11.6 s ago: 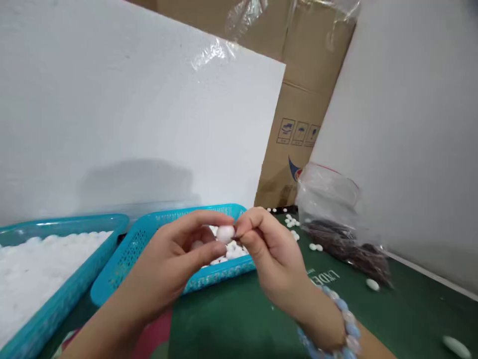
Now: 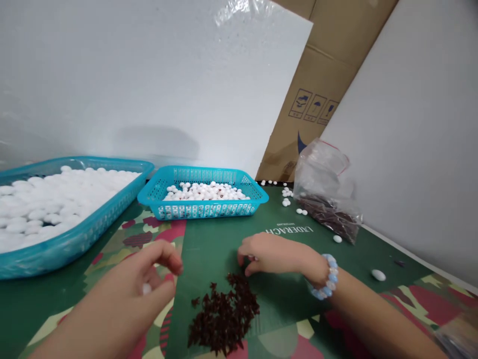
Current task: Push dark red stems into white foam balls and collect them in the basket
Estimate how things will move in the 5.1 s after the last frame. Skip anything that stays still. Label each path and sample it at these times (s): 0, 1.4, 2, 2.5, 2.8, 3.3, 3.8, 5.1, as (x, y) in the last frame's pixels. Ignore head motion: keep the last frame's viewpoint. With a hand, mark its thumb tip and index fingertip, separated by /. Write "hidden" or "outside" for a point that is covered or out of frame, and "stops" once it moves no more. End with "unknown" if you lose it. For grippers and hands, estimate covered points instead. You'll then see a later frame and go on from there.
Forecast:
white foam ball: hidden (200, 177) (214, 169) (208, 158) (204, 161) (207, 165) (209, 167) (217, 176)
handful of white foam balls: hidden (233, 188) (232, 198) (240, 192) (240, 192) (242, 193) (244, 193) (237, 192)
dark red stem: hidden (209, 182) (234, 160) (224, 168) (220, 172) (223, 172) (223, 172) (229, 180)
left hand: (179, 270)/(175, 269) (197, 152)/(200, 156) (226, 171)/(216, 154) (211, 157)/(203, 150) (210, 160)/(201, 157) (213, 166)/(198, 162) (211, 173)/(198, 166) (210, 190)/(231, 181)
right hand: (246, 274)/(241, 267) (202, 187)/(209, 192) (234, 162)/(236, 177) (225, 168)/(232, 182) (223, 172)/(232, 182) (224, 175)/(231, 182) (224, 175)/(230, 181) (221, 176)/(229, 185)

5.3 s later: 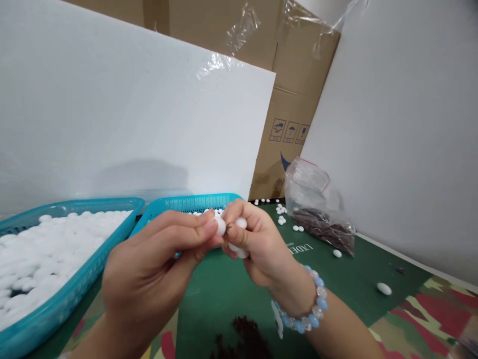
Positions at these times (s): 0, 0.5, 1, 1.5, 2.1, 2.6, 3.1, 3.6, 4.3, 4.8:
white foam ball: (219, 226) (219, 226) (213, 220) (214, 220) (234, 200) (230, 214) hidden hidden hidden hidden
handful of white foam balls: (240, 237) (244, 230) (245, 229) (248, 231) (233, 229) (239, 238) (227, 240) (229, 276) (233, 323) (241, 274)
left hand: (214, 237)/(233, 236) (212, 230)/(225, 235) (216, 225)/(204, 224) (214, 219)/(204, 218) (202, 206)/(206, 213) (230, 242)/(227, 228) (223, 253)/(219, 244) (177, 227)/(172, 213) (195, 218)/(195, 213) (202, 224)/(204, 205)
right hand: (224, 227)/(232, 233) (217, 231)/(236, 233) (212, 222)/(229, 233) (203, 241)/(216, 202) (239, 189)/(216, 203) (235, 211)/(231, 210) (213, 224)/(211, 216) (226, 351)/(218, 342) (222, 358)/(224, 349) (210, 286)/(229, 271)

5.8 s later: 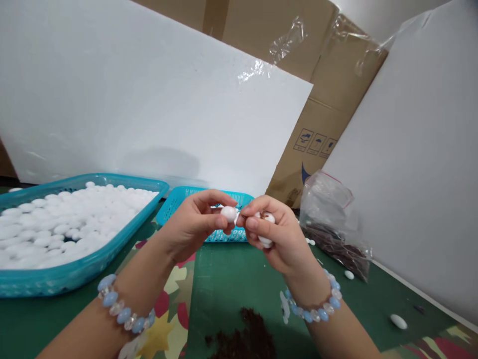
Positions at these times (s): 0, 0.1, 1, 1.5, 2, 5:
white foam ball: (229, 214) (227, 216) (237, 218) (251, 224) (239, 206) hidden
handful of white foam balls: (266, 230) (267, 233) (268, 229) (282, 224) hidden hidden
dark red stem: (240, 212) (241, 216) (247, 223) hidden hidden hidden
left hand: (236, 220)/(234, 206) (232, 218)/(233, 207) (244, 222)/(235, 215) (258, 230)/(252, 226) (246, 207)/(239, 205) (197, 226)/(192, 225)
right hand: (242, 223)/(248, 217) (243, 224)/(248, 221) (245, 223)/(252, 224) (256, 231)/(273, 232) (242, 208)/(234, 202) unknown

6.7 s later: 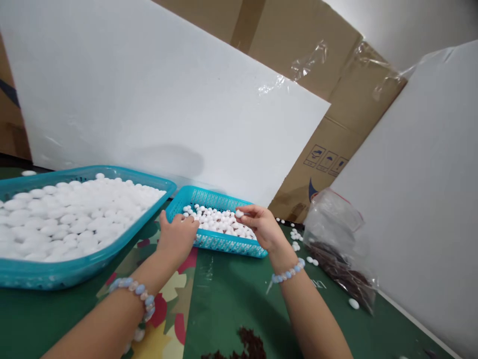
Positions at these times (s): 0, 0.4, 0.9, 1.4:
small turquoise plastic basket: (221, 221) (228, 217) (237, 218) (237, 209)
left hand: (190, 230)/(195, 232) (198, 224)/(204, 230) (201, 229)/(210, 232) (195, 225)/(202, 227)
right hand: (238, 220)/(240, 212) (241, 213)/(243, 210) (262, 218)/(254, 213) (286, 217)/(286, 213)

